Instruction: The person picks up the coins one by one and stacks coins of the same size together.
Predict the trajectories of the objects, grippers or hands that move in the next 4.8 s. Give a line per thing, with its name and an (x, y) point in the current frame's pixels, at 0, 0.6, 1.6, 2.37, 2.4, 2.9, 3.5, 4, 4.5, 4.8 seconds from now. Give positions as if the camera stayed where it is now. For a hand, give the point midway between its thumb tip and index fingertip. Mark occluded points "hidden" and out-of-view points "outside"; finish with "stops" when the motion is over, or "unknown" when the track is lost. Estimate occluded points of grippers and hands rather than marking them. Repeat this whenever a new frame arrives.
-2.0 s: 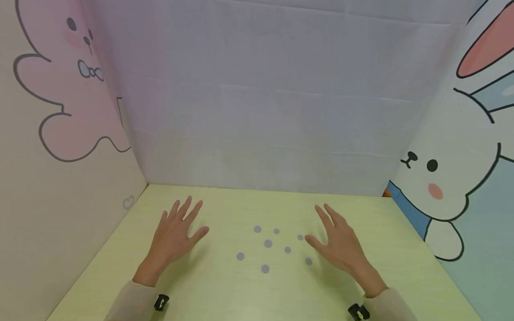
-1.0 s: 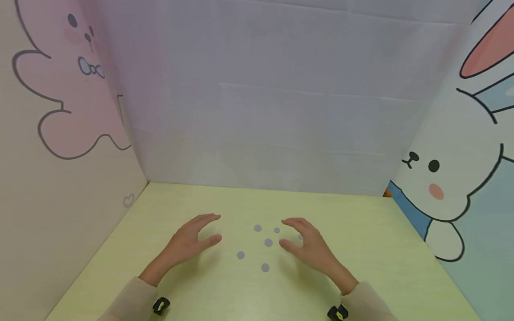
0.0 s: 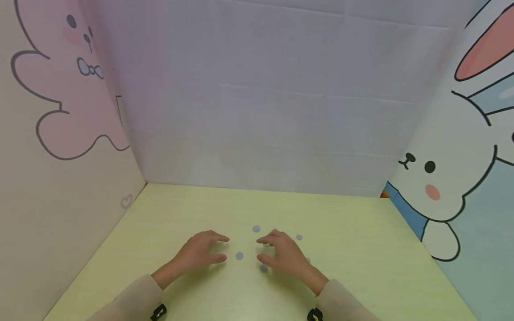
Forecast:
large silver coin: (239, 256) (239, 256) (237, 256) (230, 253) (230, 253) (222, 250) stops
left hand: (225, 249) (229, 256) (232, 257) (227, 253) (226, 253) (219, 250) stops
right hand: (256, 249) (246, 256) (238, 256) (231, 253) (230, 253) (224, 250) (220, 249) (228, 246) (252, 246) (261, 255)

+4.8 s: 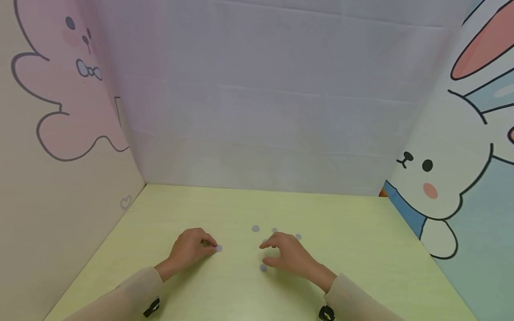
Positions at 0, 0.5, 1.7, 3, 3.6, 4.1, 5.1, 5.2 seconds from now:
large silver coin: (263, 268) (263, 268) (262, 268) (251, 263) (236, 254) (228, 250) (220, 248) (219, 248)
right hand: (261, 254) (267, 264) (261, 269) (249, 262) (234, 253) (226, 249) (221, 248) (220, 248)

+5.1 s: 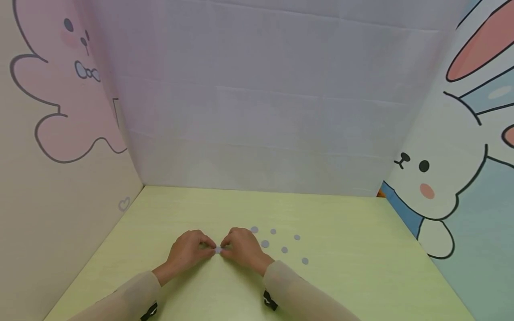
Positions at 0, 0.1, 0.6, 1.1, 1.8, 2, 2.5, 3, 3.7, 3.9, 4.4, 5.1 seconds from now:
right hand: (220, 250) (219, 249) (217, 250) (220, 249) (219, 249) (218, 249) (218, 249) (223, 248) (255, 227) (255, 229) (253, 230) (252, 234)

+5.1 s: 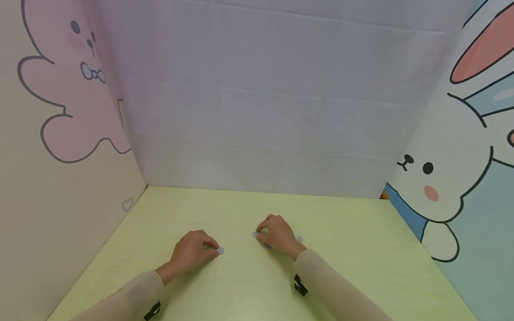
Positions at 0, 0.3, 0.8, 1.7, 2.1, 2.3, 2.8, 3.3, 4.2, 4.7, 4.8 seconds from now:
large silver coin: (255, 235) (254, 239) (251, 245) (247, 250) stops
left hand: (218, 252) (218, 252) (218, 252) (217, 252) (217, 252) (217, 252) (227, 249) (240, 250) (246, 251) stops
right hand: (255, 235) (254, 239) (250, 245) (247, 251) (247, 251) (247, 251) (247, 250) (248, 250) (248, 251) (250, 250) (253, 249)

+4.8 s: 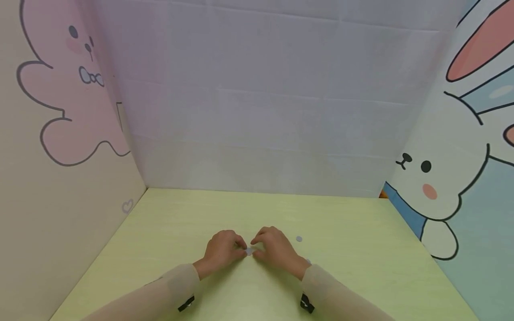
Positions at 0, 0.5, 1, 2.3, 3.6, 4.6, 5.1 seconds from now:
large silver coin: hidden (267, 245) (267, 245) (266, 245) (252, 250) stops
right hand: (252, 249) (269, 244) (268, 246) (264, 245) (252, 250) stops

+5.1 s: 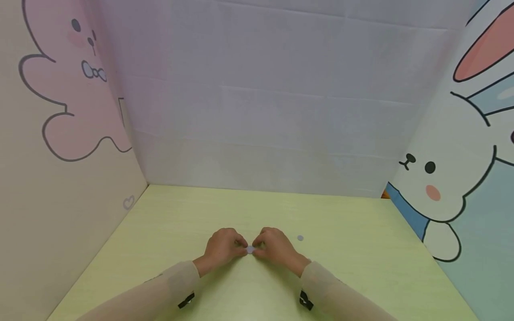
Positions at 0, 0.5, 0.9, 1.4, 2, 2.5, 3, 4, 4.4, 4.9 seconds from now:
right hand: (252, 249) (250, 249) (250, 249) (250, 250) (250, 250) (251, 250) (267, 235) (277, 231) (275, 232) (275, 236)

